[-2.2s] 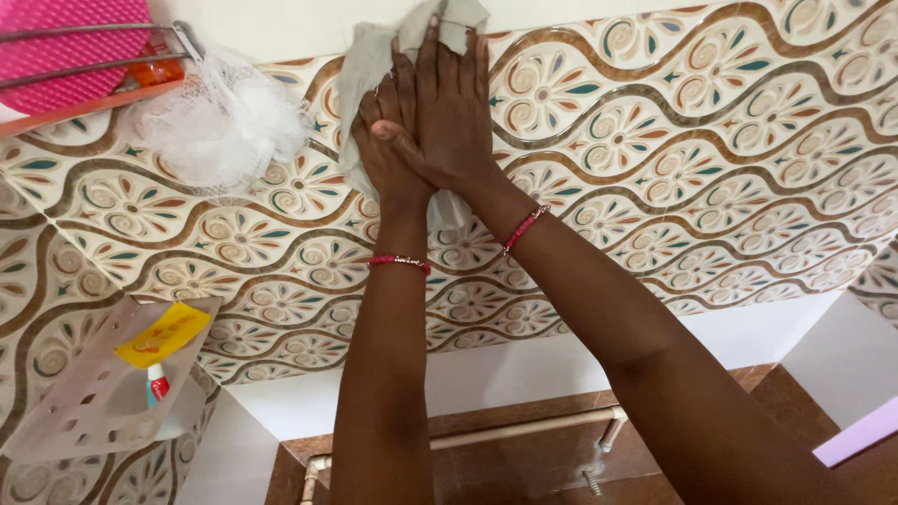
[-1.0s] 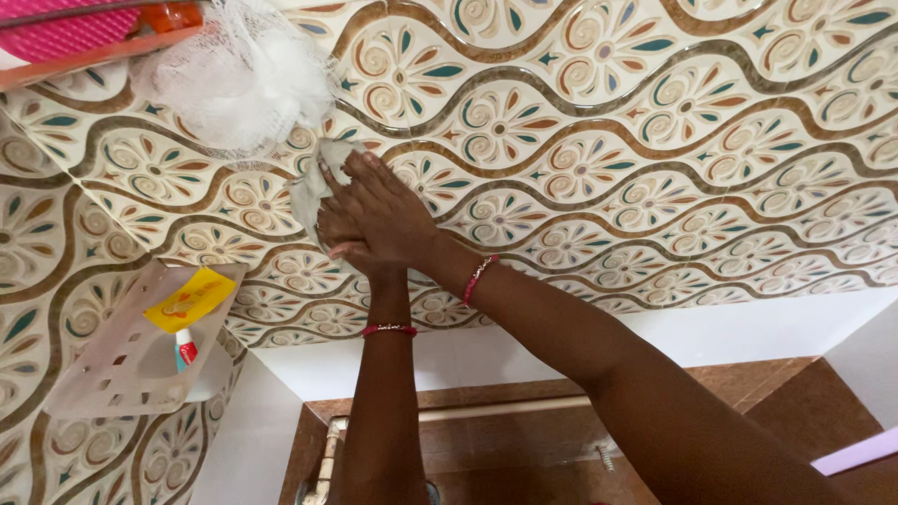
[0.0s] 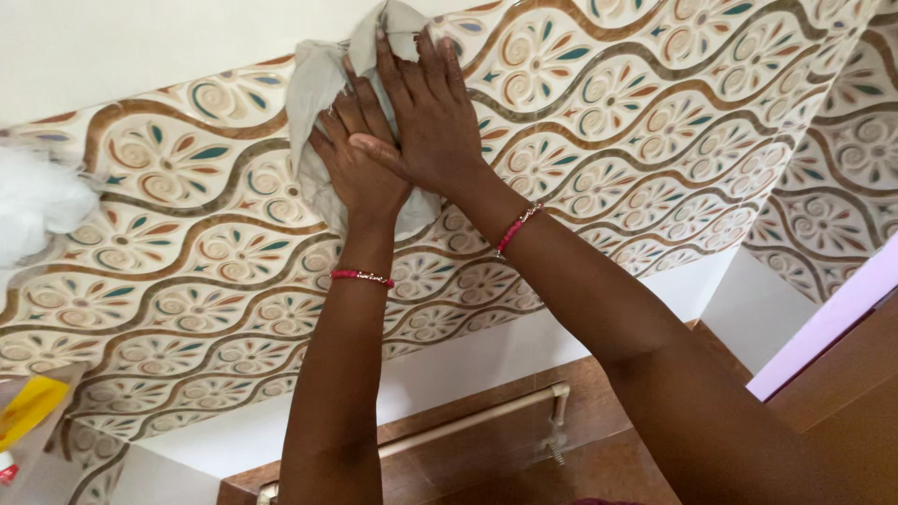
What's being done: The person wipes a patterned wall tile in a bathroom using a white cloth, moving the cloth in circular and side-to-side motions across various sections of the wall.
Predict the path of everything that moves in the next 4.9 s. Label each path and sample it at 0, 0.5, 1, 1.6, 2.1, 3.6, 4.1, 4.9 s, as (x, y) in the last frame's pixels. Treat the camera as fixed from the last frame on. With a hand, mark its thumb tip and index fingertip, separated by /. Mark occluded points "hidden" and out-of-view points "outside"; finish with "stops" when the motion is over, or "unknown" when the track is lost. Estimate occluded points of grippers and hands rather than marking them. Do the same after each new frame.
off-white cloth: (365, 112) (482, 66) (582, 82) (531, 69) (417, 84) (138, 267) (121, 272) (411, 135)
left hand: (391, 118)/(350, 73) (508, 80)/(485, 10) (599, 102)/(599, 40) (546, 99)/(539, 49) (447, 106)/(424, 61) (125, 316)/(139, 264) (232, 274)/(178, 257) (453, 164)/(416, 127)
right hand: (349, 140)/(385, 35) (470, 93)/outside (575, 103)/(630, 26) (501, 77)/(574, 18) (383, 99)/(449, 28) (93, 329)/(78, 247) (121, 326)/(89, 249) (404, 181)/(431, 108)

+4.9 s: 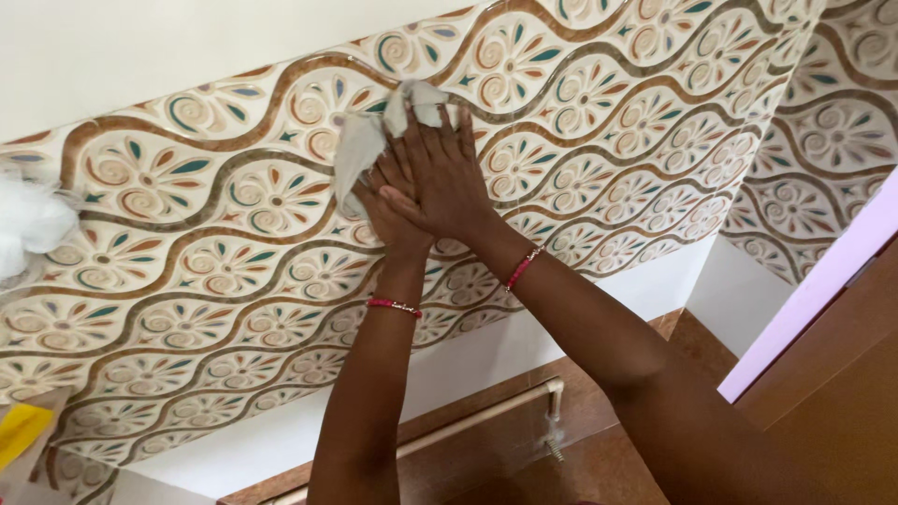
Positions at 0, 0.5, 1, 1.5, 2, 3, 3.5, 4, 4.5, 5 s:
off-white cloth: (386, 144) (485, 189) (412, 232) (302, 297) (247, 340) (439, 273) (367, 139) outside outside (692, 19)
left hand: (430, 169)/(391, 135) (502, 215)/(486, 176) (428, 255)/(413, 231) (339, 297)/(309, 280) (307, 335)/(276, 327) (485, 274)/(456, 256) (416, 159)/(381, 137) (506, 16)/outside (645, 13)/outside (680, 79)/(712, 11)
right hand: (380, 189)/(404, 118) (471, 222)/(496, 169) (392, 268)/(424, 215) (297, 339)/(304, 276) (252, 380)/(232, 332) (429, 303)/(450, 248) (340, 191)/(372, 88) (403, 25)/outside outside (682, 23)/outside

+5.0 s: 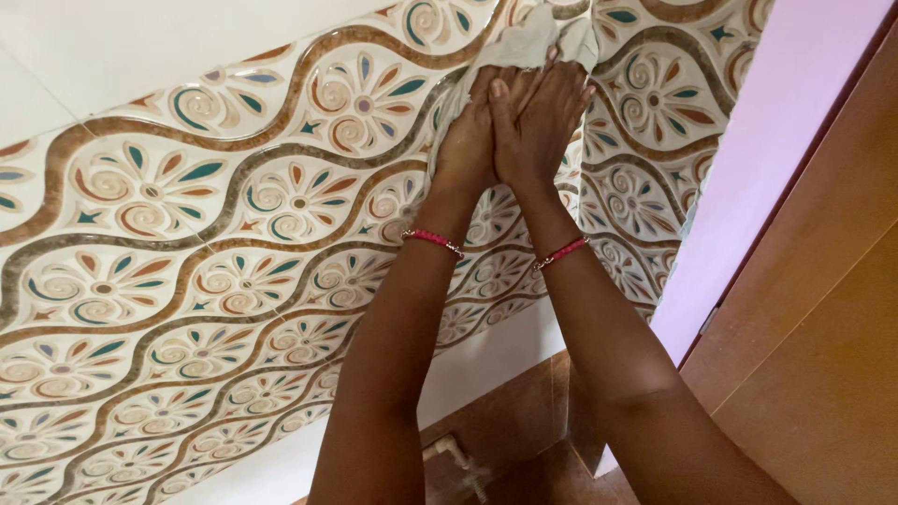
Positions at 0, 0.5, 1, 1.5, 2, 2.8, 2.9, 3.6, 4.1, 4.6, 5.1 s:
off-white cloth: (512, 77) (530, 141) (530, 193) (526, 223) (478, 124) (236, 125) (190, 146) outside outside (6, 365) (234, 273)
left hand: (517, 135)/(533, 70) (523, 188)/(542, 141) (520, 230)/(540, 195) (514, 262)/(525, 237) (486, 181)/(489, 133) (315, 177)/(266, 140) (278, 188)/(217, 158) (79, 285)/(23, 263) (58, 353)/outside (131, 350)/(56, 338) (311, 293)/(251, 261)
right hand: (495, 83)/(556, 53) (514, 154)/(563, 135) (514, 203)/(552, 186) (511, 232)/(549, 222) (449, 143)/(519, 104) (155, 190)/(218, 103) (107, 219)/(172, 129) outside outside outside (191, 347)/(229, 270)

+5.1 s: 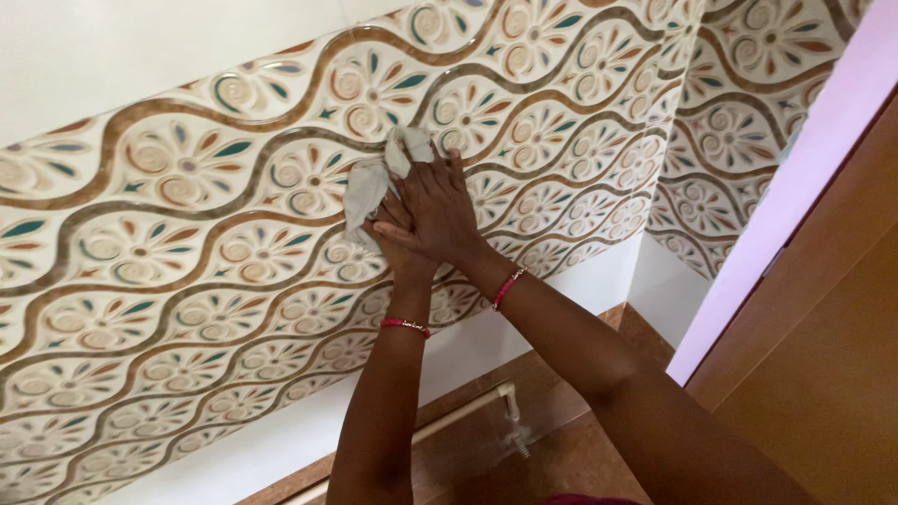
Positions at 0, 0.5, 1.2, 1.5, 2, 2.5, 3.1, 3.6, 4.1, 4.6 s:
off-white cloth: (390, 180) (513, 144) (621, 172) (635, 181) (597, 240) (569, 192) (425, 247) (323, 320) (233, 378) (132, 457)
left hand: (433, 207)/(394, 176) (526, 183)/(526, 138) (616, 215)/(635, 180) (620, 225)/(639, 194) (586, 276)/(591, 251) (557, 231)/(552, 210) (405, 273)/(420, 254) (353, 324)/(337, 303) (291, 359)/(261, 346) (244, 413)/(213, 405)
right hand: (376, 226)/(398, 170) (494, 180)/(533, 148) (607, 187)/(644, 170) (619, 194)/(647, 187) (591, 242)/(600, 245) (551, 203)/(585, 188) (402, 280)/(434, 223) (290, 364)/(294, 301) (198, 429)/(175, 376) (136, 474)/(80, 467)

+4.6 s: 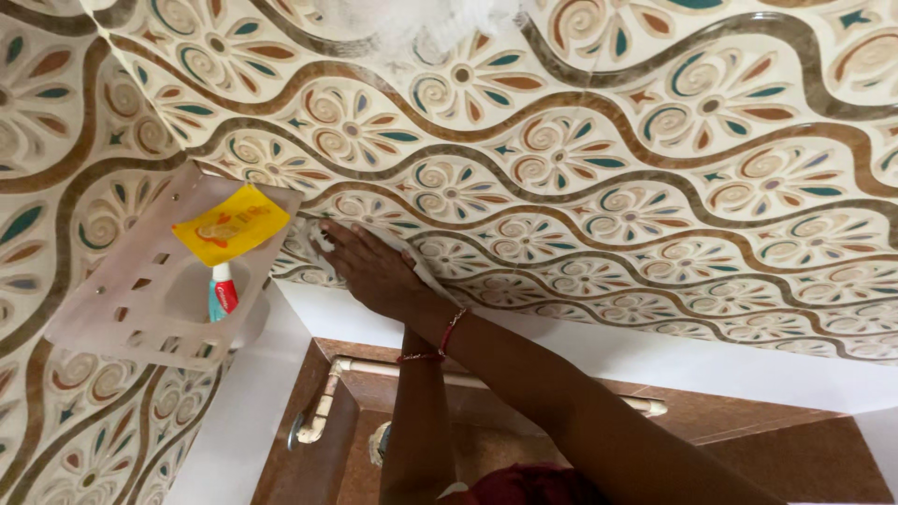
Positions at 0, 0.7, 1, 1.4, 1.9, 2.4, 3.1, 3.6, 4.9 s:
off-white cloth: (351, 252) (362, 267) (401, 252) (503, 231) (677, 228) (855, 226) outside (838, 263) (422, 221)
left hand: (435, 267)/(410, 246) (448, 274)/(425, 253) (479, 269)/(456, 245) (565, 263)/(540, 236) (722, 257)/(696, 224) (830, 248)/(828, 220) outside (791, 293)/(814, 266) (442, 250)/(430, 236)
right hand: (353, 268)/(323, 239) (364, 288)/(346, 254) (393, 280)/(386, 252) (492, 265)/(509, 209) (662, 262)/(723, 209) (841, 259)/outside outside (822, 268)/(887, 264) (391, 254)/(439, 214)

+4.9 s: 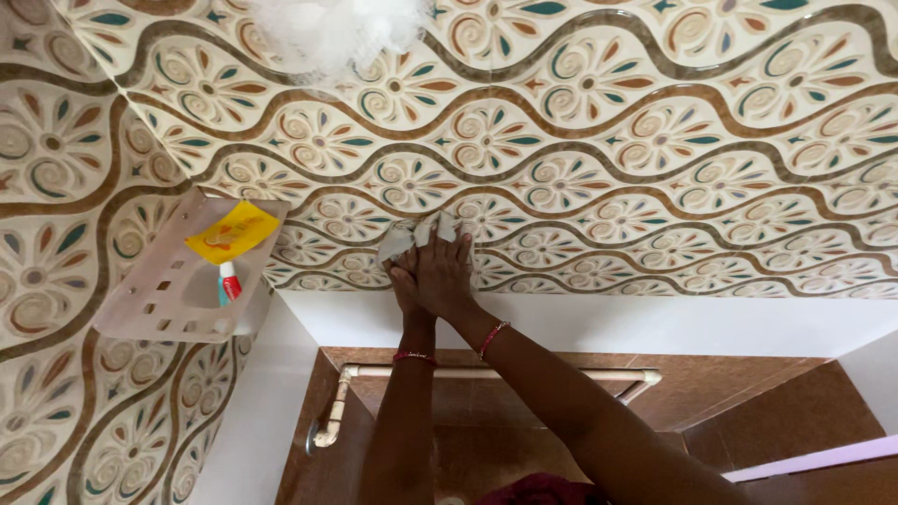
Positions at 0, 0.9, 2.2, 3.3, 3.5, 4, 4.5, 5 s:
off-white cloth: (418, 238) (405, 274) (683, 250) (836, 233) (823, 246) (708, 267) (550, 266) (414, 276)
left hand: (438, 264)/(426, 252) (463, 297)/(450, 283) (713, 279)/(692, 266) (803, 275)/(820, 238) (775, 279)/(802, 246) (670, 295)/(695, 265) (528, 296)/(542, 268) (424, 341)/(413, 309)
right hand: (394, 271)/(433, 231) (398, 292)/(387, 271) (683, 272)/(712, 234) (843, 235)/(839, 237) (831, 248)/(806, 252) (719, 268)/(699, 267) (559, 264)/(548, 268) (460, 257)/(409, 255)

